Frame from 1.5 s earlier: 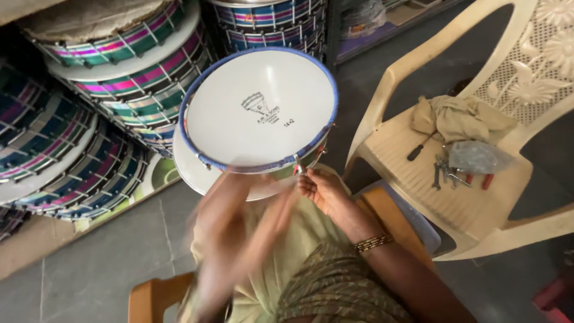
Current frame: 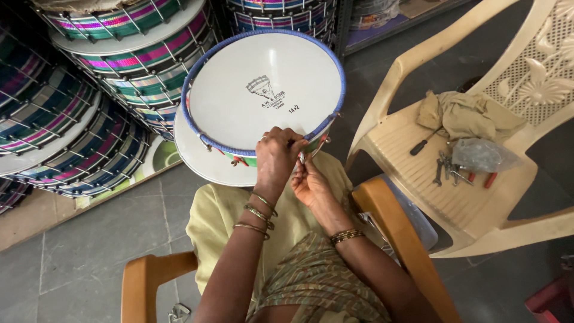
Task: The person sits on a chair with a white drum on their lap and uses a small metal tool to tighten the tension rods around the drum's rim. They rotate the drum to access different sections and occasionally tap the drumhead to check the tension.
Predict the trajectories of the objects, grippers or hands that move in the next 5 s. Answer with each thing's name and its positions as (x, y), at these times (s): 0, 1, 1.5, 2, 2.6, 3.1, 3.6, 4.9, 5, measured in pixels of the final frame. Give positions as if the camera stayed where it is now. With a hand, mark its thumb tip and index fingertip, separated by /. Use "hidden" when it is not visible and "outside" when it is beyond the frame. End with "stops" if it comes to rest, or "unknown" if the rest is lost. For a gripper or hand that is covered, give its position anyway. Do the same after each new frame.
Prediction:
small metal hook bolt: (301, 157) (301, 156) (302, 154) (296, 154) (292, 149) (291, 145) (291, 144) hidden hidden
left hand: (305, 142)/(298, 141) (303, 139)/(295, 139) (303, 137)/(297, 137) (291, 156)/(292, 137) (284, 153)/(290, 136) (280, 149)/(289, 136) (291, 145)/(289, 137) (301, 142)/(291, 141) (300, 141)/(292, 140)
right hand: (309, 154)/(301, 161) (306, 157)/(300, 160) (308, 156)/(304, 160) (300, 157)/(299, 165) (305, 145)/(294, 132) (297, 145)/(297, 133) (299, 141)/(294, 130) (298, 148)/(297, 136) (296, 148)/(296, 137)

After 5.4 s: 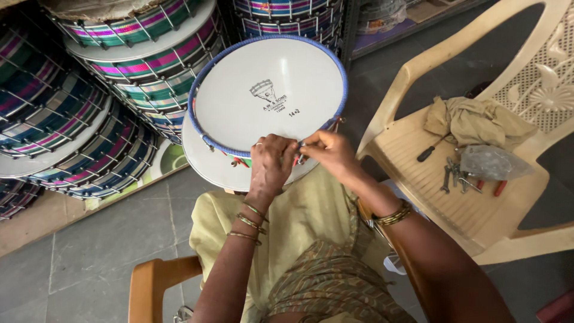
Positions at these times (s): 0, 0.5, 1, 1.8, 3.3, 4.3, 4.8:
blue cord-wrapped drum hoop: (268, 95) (268, 91) (262, 92) (268, 88) (262, 80) (261, 84) (264, 84)
small metal hook bolt: (301, 146) (351, 118) (347, 126) (352, 135) (326, 147) (323, 148) (354, 128)
left hand: (297, 146)/(292, 144) (294, 149)/(289, 142) (330, 130)/(320, 123) (320, 142)/(315, 135) (315, 140)/(311, 130) (314, 141)/(307, 135) (296, 149)/(294, 146)
right hand: (303, 149)/(304, 146) (356, 110)/(356, 108) (353, 119)/(354, 118) (355, 133)/(356, 130) (328, 149)/(326, 145) (331, 149)/(326, 152) (354, 130)/(350, 134)

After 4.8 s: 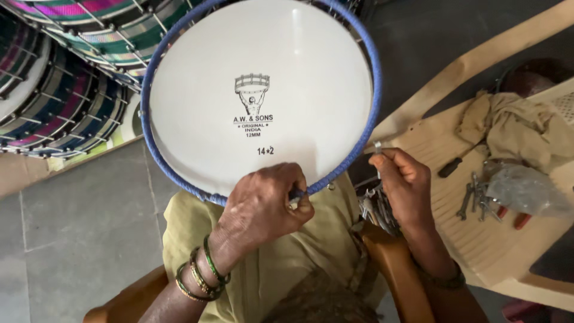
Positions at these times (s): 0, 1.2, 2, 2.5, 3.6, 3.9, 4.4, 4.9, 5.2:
white drum with green shell: (261, 99) (261, 99) (261, 99) (273, 99) (252, 111) (256, 109) (261, 108) stops
blue cord-wrapped drum hoop: (261, 93) (253, 101) (249, 102) (263, 98) (251, 107) (255, 106) (260, 106) stops
small metal hook bolt: (378, 154) (323, 197) (304, 201) (307, 200) (291, 199) (287, 194) (298, 181) (292, 188) (307, 192)
left hand: (298, 192)/(296, 187) (300, 202)/(293, 187) (285, 204)/(285, 186) (181, 137)/(164, 129) (220, 147)/(212, 134) (261, 175)/(260, 167) (278, 194)/(276, 182) (279, 189)/(274, 181) (274, 195)/(268, 183)
right hand: (378, 159)/(371, 159) (327, 201)/(319, 199) (307, 206)/(301, 200) (309, 206)/(305, 202) (299, 211)/(298, 200) (295, 200)/(295, 192) (313, 191)/(313, 181) (292, 198)/(300, 198) (307, 196)/(303, 201)

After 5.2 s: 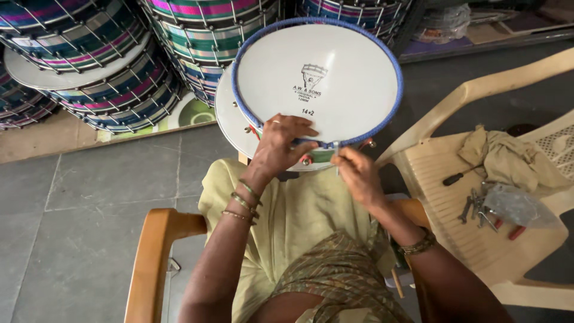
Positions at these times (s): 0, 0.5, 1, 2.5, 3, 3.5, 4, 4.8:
small metal hook bolt: (337, 156) (426, 112) (407, 97) (391, 112) (400, 105) (401, 108) (408, 109) (411, 100)
left hand: (315, 145)/(314, 135) (223, 98)/(222, 95) (236, 90)/(225, 88) (236, 90)/(228, 84) (242, 103)/(243, 101) (220, 74)/(219, 66) (237, 87)/(239, 78) (234, 98)/(231, 100)
right hand: (336, 158)/(332, 164) (419, 110)/(414, 113) (397, 96)/(395, 107) (381, 115)/(388, 128) (390, 106)/(396, 121) (391, 107)/(390, 121) (402, 110)/(400, 122) (406, 100)/(401, 113)

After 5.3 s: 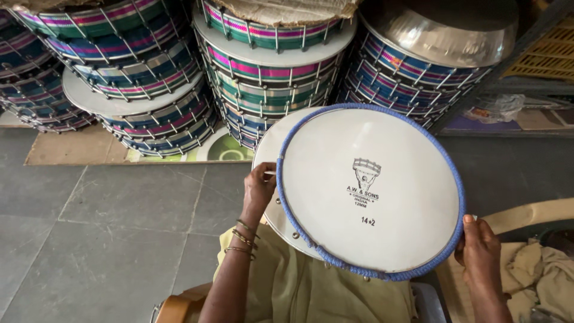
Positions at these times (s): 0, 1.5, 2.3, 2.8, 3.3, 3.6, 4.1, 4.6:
white drum with green shell: (370, 190) (372, 186) (372, 185) (376, 191) (380, 198) (374, 199) (371, 204) (370, 207)
blue cord-wrapped drum hoop: (370, 191) (372, 185) (373, 186) (376, 191) (380, 196) (375, 198) (372, 202) (370, 205)
small metal hook bolt: (474, 218) (478, 224) (467, 216) (473, 221) (463, 246) (484, 246) (409, 278) (392, 279)
left hand: (278, 174)/(277, 167) (281, 178)/(272, 157) (289, 177)/(278, 155) (288, 170)/(274, 152) (337, 222)/(334, 206) (344, 268)/(357, 260) (340, 274)/(353, 264) (329, 272)/(338, 264)
right hand: (469, 216)/(460, 226) (460, 225)/(463, 218) (458, 219)/(451, 223) (464, 221)/(456, 230) (471, 230)/(462, 234) (490, 243)/(482, 241) (413, 282)/(406, 273) (397, 283)/(390, 273)

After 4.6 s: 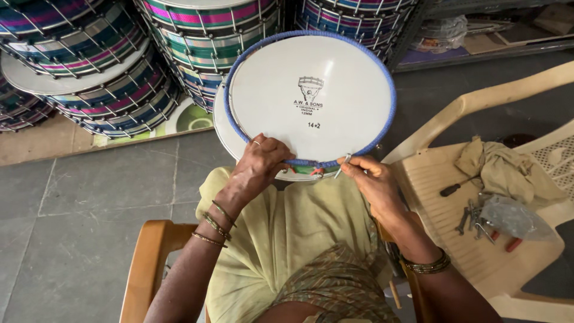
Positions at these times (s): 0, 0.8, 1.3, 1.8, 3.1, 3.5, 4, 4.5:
white drum with green shell: (310, 100) (314, 100) (314, 105) (315, 107) (321, 111) (324, 107) (323, 107) (319, 107)
blue cord-wrapped drum hoop: (310, 99) (314, 99) (315, 105) (316, 107) (321, 111) (325, 108) (323, 107) (319, 107)
small metal hook bolt: (343, 166) (416, 87) (398, 80) (400, 85) (399, 88) (399, 80) (400, 84) hidden
left hand: (286, 167)/(292, 157) (223, 88)/(218, 83) (225, 87)/(225, 79) (235, 95)/(226, 83) (229, 87)/(231, 87) (235, 87)/(242, 93) (227, 81)/(241, 92) (246, 87)/(241, 84)
right hand: (346, 167)/(341, 163) (405, 86)/(410, 95) (383, 82)/(392, 88) (388, 85)/(397, 95) (391, 89)/(399, 95) (390, 84)/(400, 91) (391, 85)/(400, 92) (389, 86)/(394, 98)

